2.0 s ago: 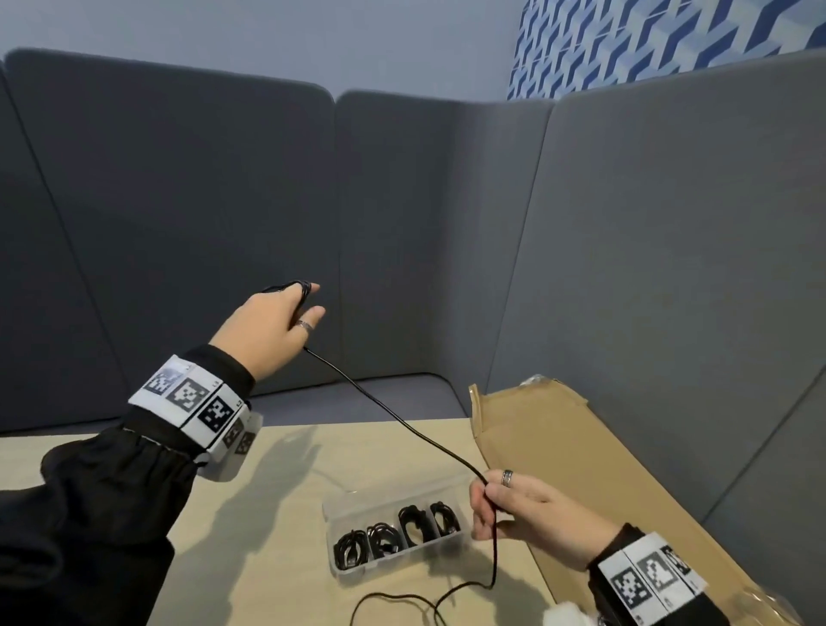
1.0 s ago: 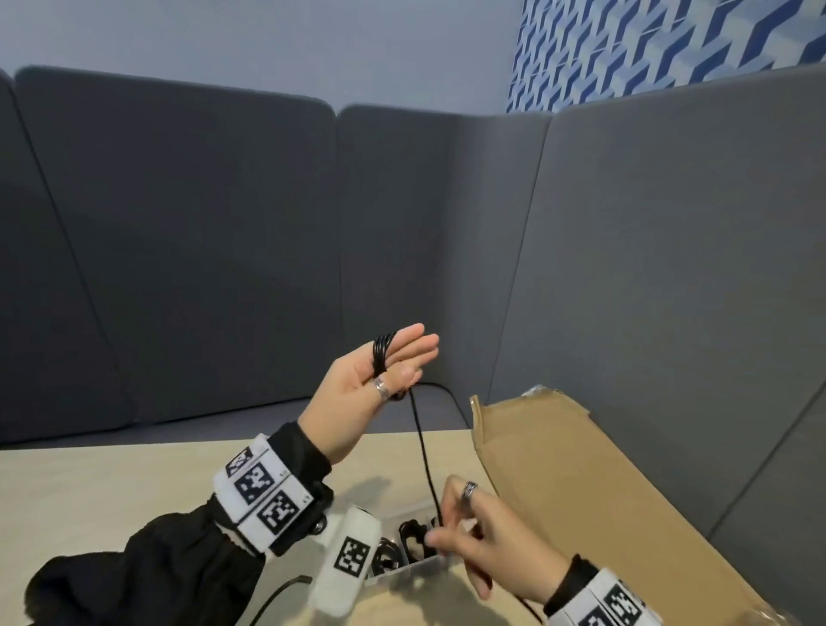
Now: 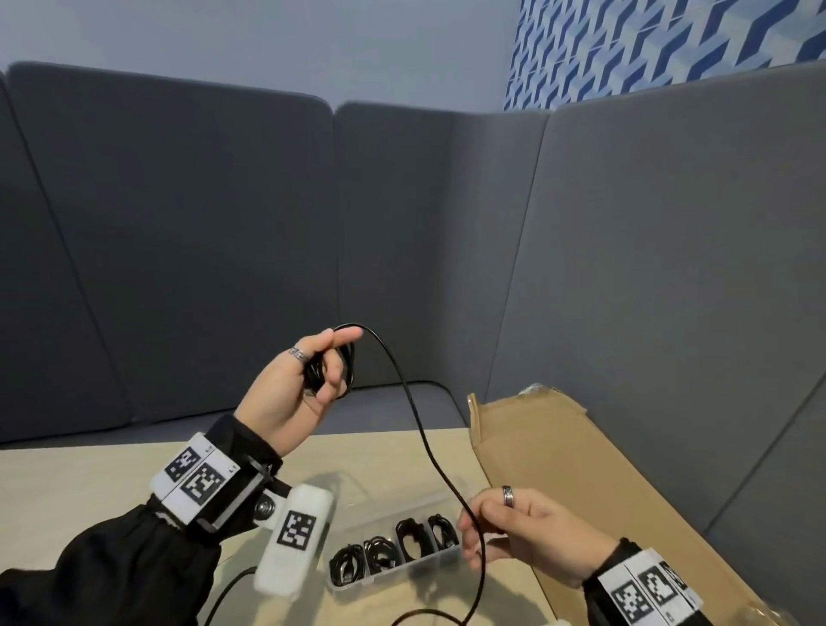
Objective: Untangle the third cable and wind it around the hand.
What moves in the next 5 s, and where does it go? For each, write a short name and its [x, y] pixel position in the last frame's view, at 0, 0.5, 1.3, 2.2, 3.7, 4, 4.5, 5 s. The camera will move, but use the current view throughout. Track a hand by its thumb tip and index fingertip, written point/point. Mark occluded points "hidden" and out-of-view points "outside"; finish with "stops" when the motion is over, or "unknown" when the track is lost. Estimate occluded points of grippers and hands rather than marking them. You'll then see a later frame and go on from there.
black cable: [338, 361] [312, 351] [318, 363] [359, 376] [400, 390] [379, 388] [410, 449] [409, 445]
left hand: [328, 330]/[355, 332] [296, 311]/[323, 298] [342, 373]/[316, 366] [368, 381]/[397, 349] [411, 355]/[430, 363] [397, 396]/[402, 389] [416, 403]/[410, 445] [423, 424]/[418, 449]
right hand: [473, 502]/[459, 524] [450, 518]/[446, 528] [517, 463]/[547, 483] [486, 451]/[478, 471] [434, 459]/[421, 470] [406, 498]/[389, 492] [436, 410]/[416, 419] [418, 437]/[418, 462]

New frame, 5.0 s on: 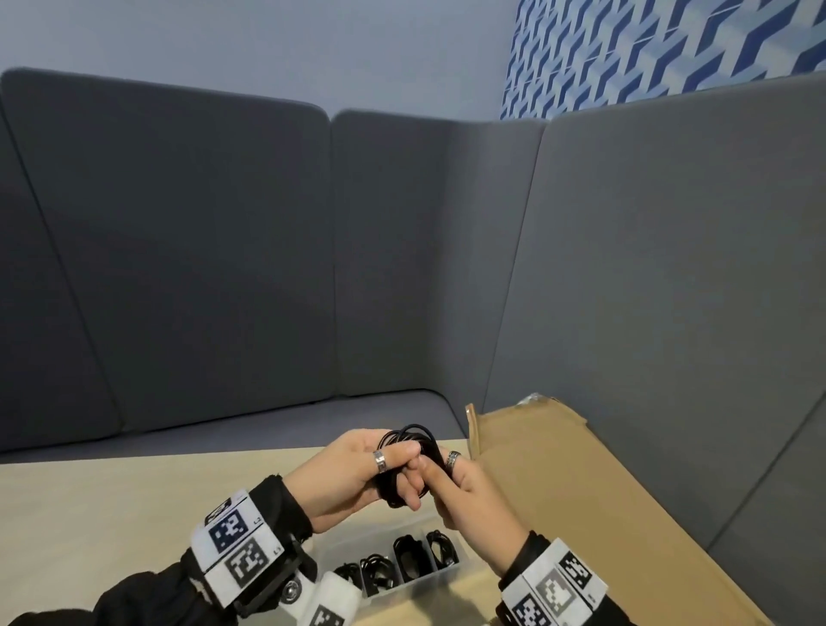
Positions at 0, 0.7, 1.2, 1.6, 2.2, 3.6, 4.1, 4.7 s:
black cable: [408, 465] [429, 484] [420, 467] [423, 462] [408, 440] [442, 456] [427, 449] [410, 449]
left hand: [423, 443]/[418, 469] [439, 431]/[430, 463] [426, 415]/[425, 447] [429, 421]/[435, 445] [405, 402]/[405, 423] [462, 438]/[451, 404] [432, 415]/[434, 432] [408, 412]/[426, 420]
right hand: [418, 455]/[417, 482] [465, 421]/[452, 429] [466, 432]/[451, 431] [442, 447]/[424, 449] [440, 438]/[440, 445] [442, 445]/[426, 429] [447, 432]/[448, 421] [438, 450]/[426, 450]

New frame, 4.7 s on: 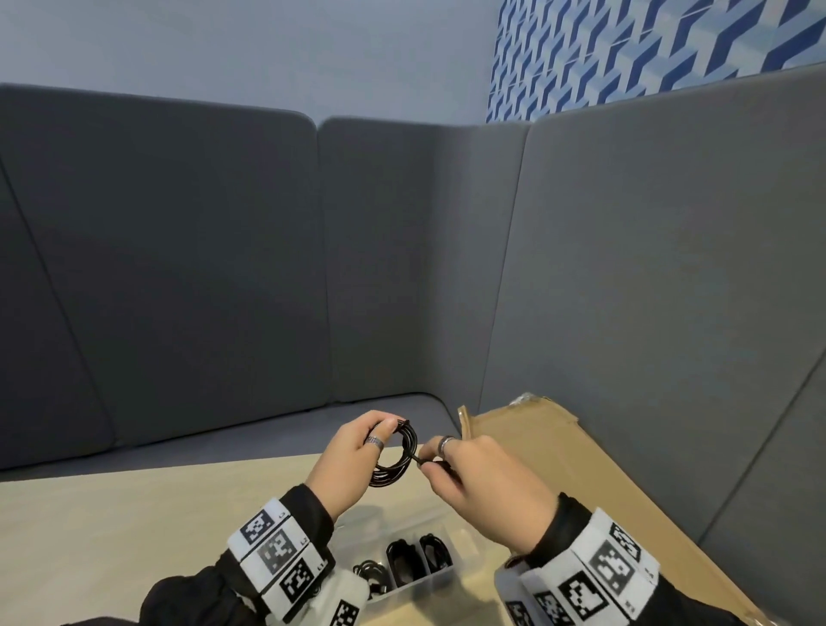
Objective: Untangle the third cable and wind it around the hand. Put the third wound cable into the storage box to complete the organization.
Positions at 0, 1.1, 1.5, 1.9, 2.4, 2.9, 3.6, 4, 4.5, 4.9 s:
black cable: [394, 453] [364, 432] [383, 435] [399, 453] [402, 467] [412, 472] [378, 492] [415, 518] [476, 508] [463, 543]
left hand: [391, 416]/[410, 423] [395, 403]/[395, 418] [390, 402]/[381, 428] [391, 401]/[406, 435] [401, 403]/[414, 436] [436, 511]/[432, 449] [394, 518]/[387, 477] [424, 544]/[421, 477] [430, 571]/[446, 555] [401, 592]/[433, 585]
right hand: [420, 453]/[409, 453] [413, 438]/[395, 450] [421, 429]/[428, 442] [419, 407]/[410, 412] [411, 423]/[402, 440] [415, 443]/[406, 454] [366, 499]/[360, 471] [408, 515]/[400, 507] [474, 494]/[479, 504] [461, 525]/[460, 522]

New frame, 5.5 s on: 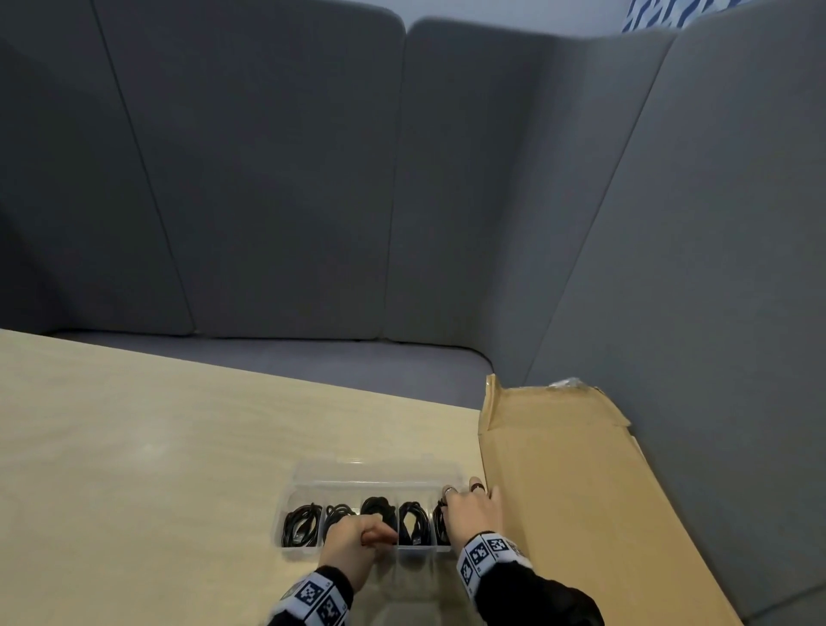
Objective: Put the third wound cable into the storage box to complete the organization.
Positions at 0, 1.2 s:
black cable: [440, 523] [466, 522]
left hand: [374, 550]/[401, 548] [353, 589]/[367, 502]
right hand: [453, 502]/[448, 491] [460, 547]/[461, 552]

